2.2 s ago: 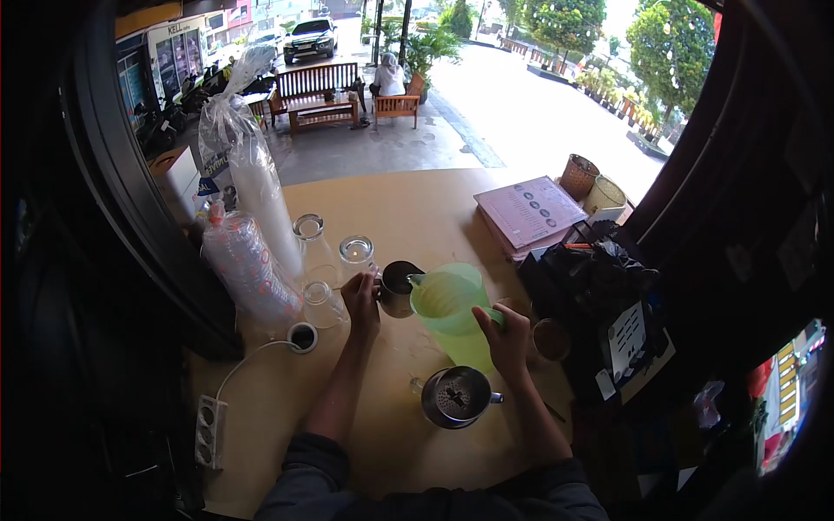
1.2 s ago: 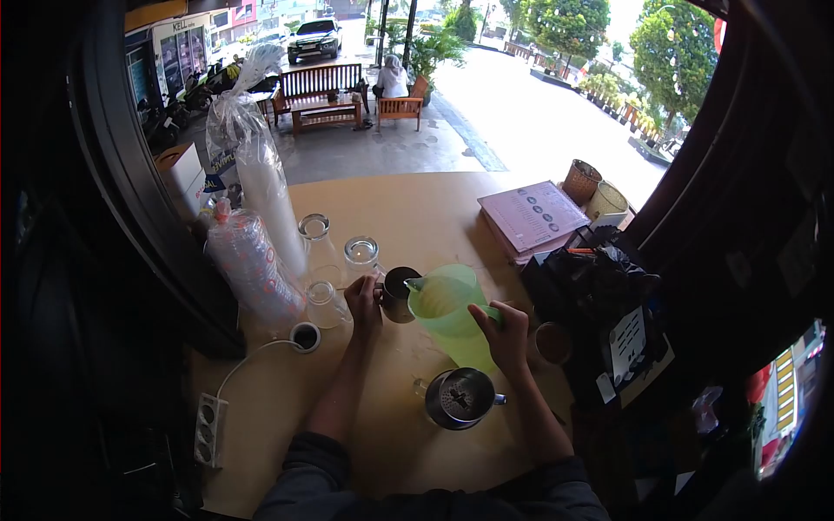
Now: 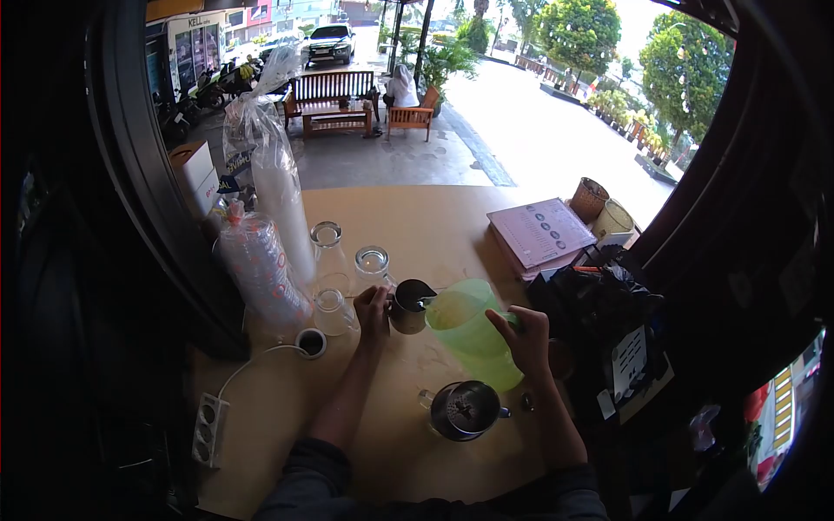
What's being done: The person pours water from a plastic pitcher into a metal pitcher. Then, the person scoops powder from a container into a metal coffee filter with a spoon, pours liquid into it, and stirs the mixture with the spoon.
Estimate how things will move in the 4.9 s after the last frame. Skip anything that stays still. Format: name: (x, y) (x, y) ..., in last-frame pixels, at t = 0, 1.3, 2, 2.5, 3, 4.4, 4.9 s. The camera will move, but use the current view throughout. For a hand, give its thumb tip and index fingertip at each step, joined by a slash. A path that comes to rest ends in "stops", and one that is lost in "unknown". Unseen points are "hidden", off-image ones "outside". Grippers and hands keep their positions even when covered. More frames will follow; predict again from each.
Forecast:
green plastic pitcher: (474, 332) (479, 335) (484, 327) (492, 285) (517, 273) (527, 276) (527, 276)
small metal pitcher: (409, 306) (418, 311) (425, 309) (426, 316) (437, 328) (450, 342) (450, 342)
metal coffee filter on a glass mug: (467, 409) (467, 409) (467, 409) (467, 409) (467, 409) (467, 409) (513, 414)
metal spoon: (532, 406) (532, 406) (532, 406) (532, 406) (532, 406) (532, 406) (563, 433)
left hand: (386, 284)/(384, 300) (396, 288)/(392, 303) (399, 285)/(397, 298) (402, 293)/(402, 306) (414, 305)/(414, 313) (443, 444)/(456, 374) (507, 441)/(512, 389)
right hand: (487, 313)/(513, 330) (493, 316)/(518, 331) (525, 320)/(520, 344) (527, 288)/(518, 301) (551, 274)/(541, 288) (552, 434)/(557, 425) (550, 432)/(552, 431)

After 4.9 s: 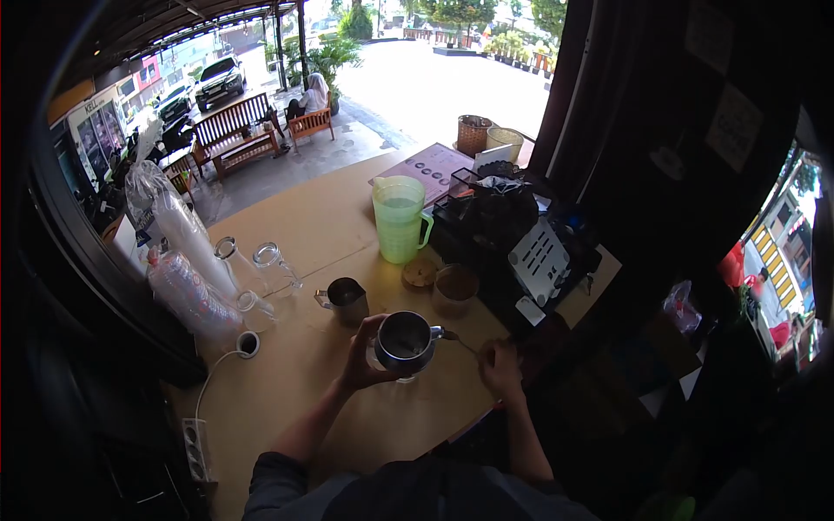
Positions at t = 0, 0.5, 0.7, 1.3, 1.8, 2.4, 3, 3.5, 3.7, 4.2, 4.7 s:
metal coffee filter on a glass mug: (404, 341) (410, 341) (410, 341) (418, 341) (418, 340) (418, 339) (426, 340) stops
metal spoon: (470, 348) (496, 330) (504, 299) (467, 284) (463, 285) (481, 280) (473, 302) (451, 318) stops
right hand: (484, 356)/(487, 355) (512, 318)/(509, 318) (526, 300)/(529, 298) (475, 281)/(477, 280) (466, 280)/(469, 281) (503, 268)/(505, 270) (510, 293)/(512, 289) (454, 330)/(465, 326) (461, 331)/(471, 324) (469, 329)/(476, 324) (471, 327)/(477, 323)

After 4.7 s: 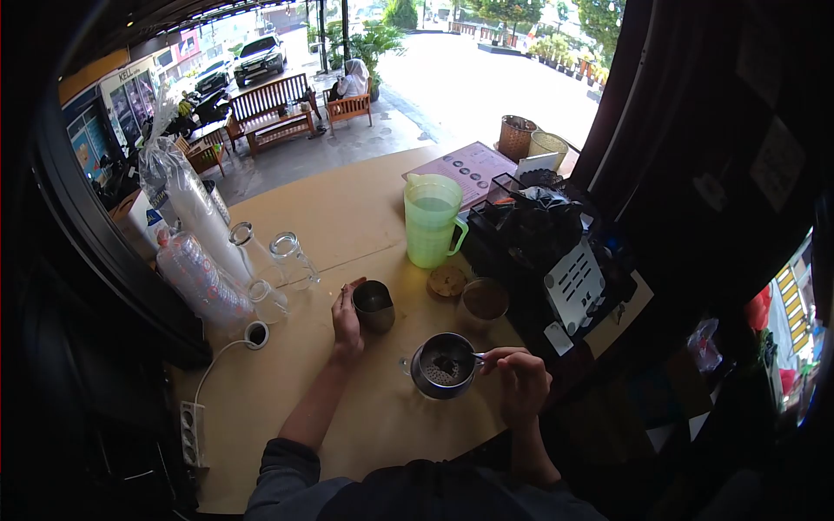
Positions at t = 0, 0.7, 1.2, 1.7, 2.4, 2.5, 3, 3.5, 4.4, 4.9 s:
small metal pitcher: (373, 305) (413, 297) (431, 304) (425, 307) (426, 307) (428, 307) (427, 308) (400, 307) (385, 330) (383, 330)
metal spoon: (481, 359) (481, 360) (483, 361) (477, 359) (472, 363) (466, 365) (477, 360) (476, 363) (462, 361) (450, 357)
left hand: (345, 286)/(364, 280) (387, 257)/(413, 263) (408, 258)/(435, 269) (401, 262)/(429, 272) (406, 259)/(432, 273) (408, 259)/(435, 273) (403, 259)/(433, 273) (376, 269)/(401, 275) (370, 295)/(388, 303) (368, 296)/(389, 306)
right hand: (496, 361)/(504, 358) (496, 362)/(504, 359) (496, 361)/(504, 360) (482, 369)/(492, 367) (483, 361)/(487, 358) (481, 363)/(485, 360) (483, 361)/(487, 360) (480, 370)/(488, 366) (486, 354)/(484, 358) (449, 369)/(462, 362)

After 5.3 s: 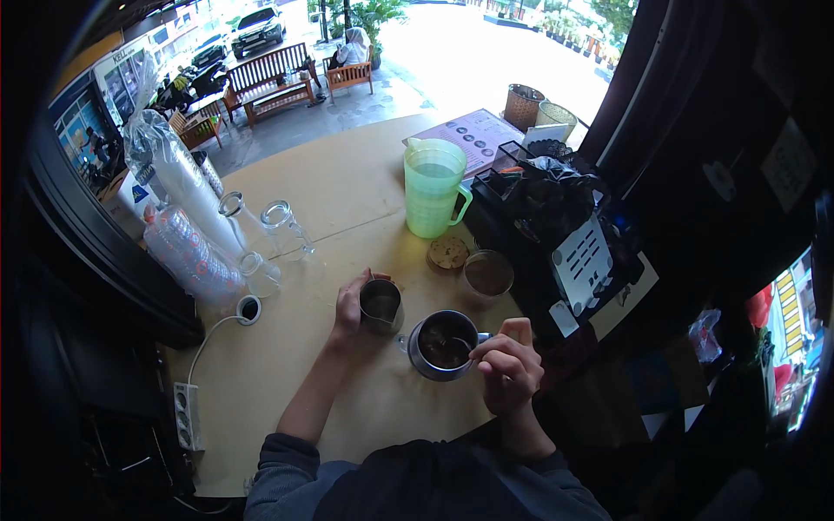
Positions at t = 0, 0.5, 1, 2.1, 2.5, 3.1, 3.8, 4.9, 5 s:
metal spoon: (472, 350) (466, 351) (468, 346) (467, 352) (478, 350) (466, 336) (466, 325) stops
right hand: (461, 361)/(481, 361) (453, 376)/(473, 364) (490, 357)/(483, 350) (502, 345)/(488, 355) (510, 343)/(494, 352) (493, 346)/(476, 344) (500, 305)/(483, 317) (491, 292)/(479, 312) (489, 288)/(477, 307)

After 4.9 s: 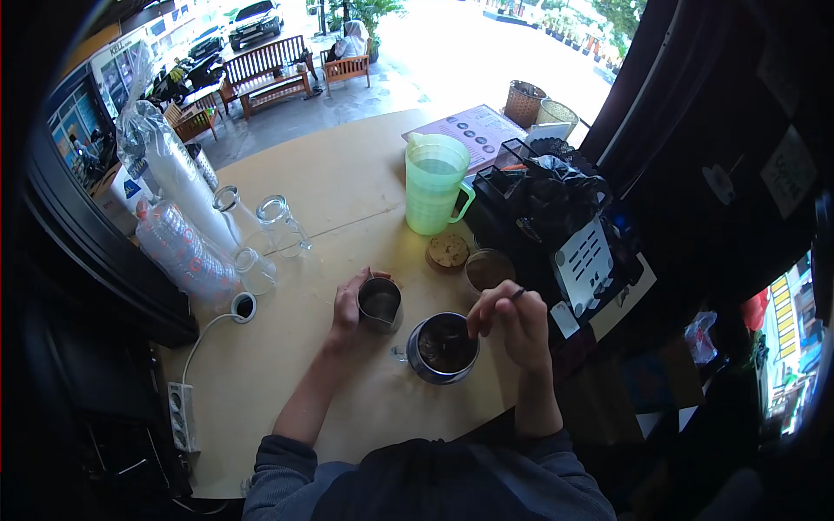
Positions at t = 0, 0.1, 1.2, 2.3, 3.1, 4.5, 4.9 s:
small metal pitcher: (379, 303) (380, 303) (380, 304) (379, 304) (379, 304) (379, 304) (388, 287)
metal spoon: (472, 324) (468, 325) (483, 320) (490, 363) (476, 374) (506, 345) (502, 343)
left hand: (363, 269)/(386, 278) (363, 269)/(385, 278) (363, 269)/(386, 279) (363, 269)/(385, 278) (361, 269)/(385, 277) (361, 266)/(382, 275) (364, 241)/(389, 254)
right hand: (500, 295)/(485, 315) (498, 292)/(483, 310) (514, 287)/(496, 305) (529, 378)/(531, 353) (477, 408)/(486, 380) (550, 356)/(550, 340) (553, 342)/(544, 332)

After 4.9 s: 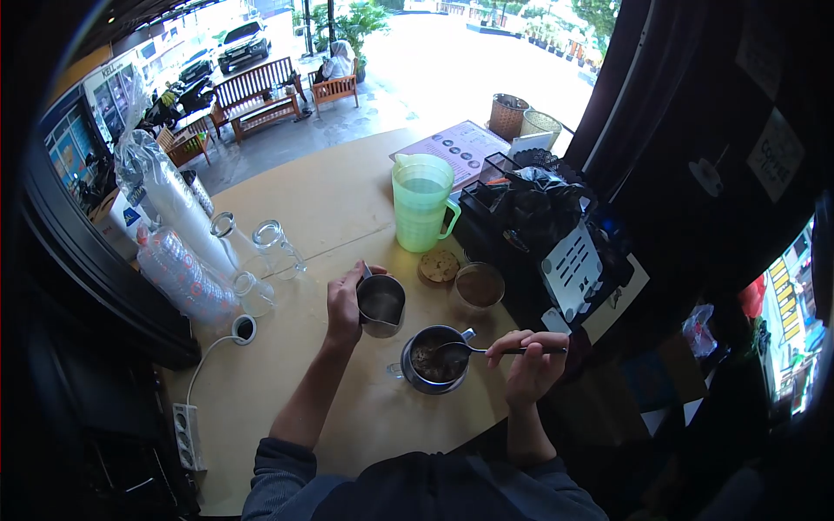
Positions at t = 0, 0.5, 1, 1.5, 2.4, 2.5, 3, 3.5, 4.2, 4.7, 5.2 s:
small metal pitcher: (380, 303) (421, 298) (420, 298) (417, 299) (385, 299) (379, 304) (377, 314) stops
metal spoon: (489, 350) (494, 353) (482, 352) (460, 355) (461, 353) (452, 358) (459, 354) (465, 349) (455, 378) (453, 377) (446, 372)
left hand: (355, 261)/(380, 272) (401, 239)/(428, 258) (399, 239)/(426, 259) (397, 240)/(424, 260) (361, 254)/(386, 266) (358, 262)/(380, 273) (360, 276)/(378, 286) stops
right hand: (538, 346)/(529, 337) (546, 353)/(539, 342) (526, 369)/(520, 352) (488, 371)/(477, 361) (472, 379)/(477, 362) (437, 400)/(455, 379) (462, 397)/(466, 372) (507, 369)/(476, 358) (431, 421)/(452, 402) (442, 420)/(455, 394) (437, 418)/(451, 390)

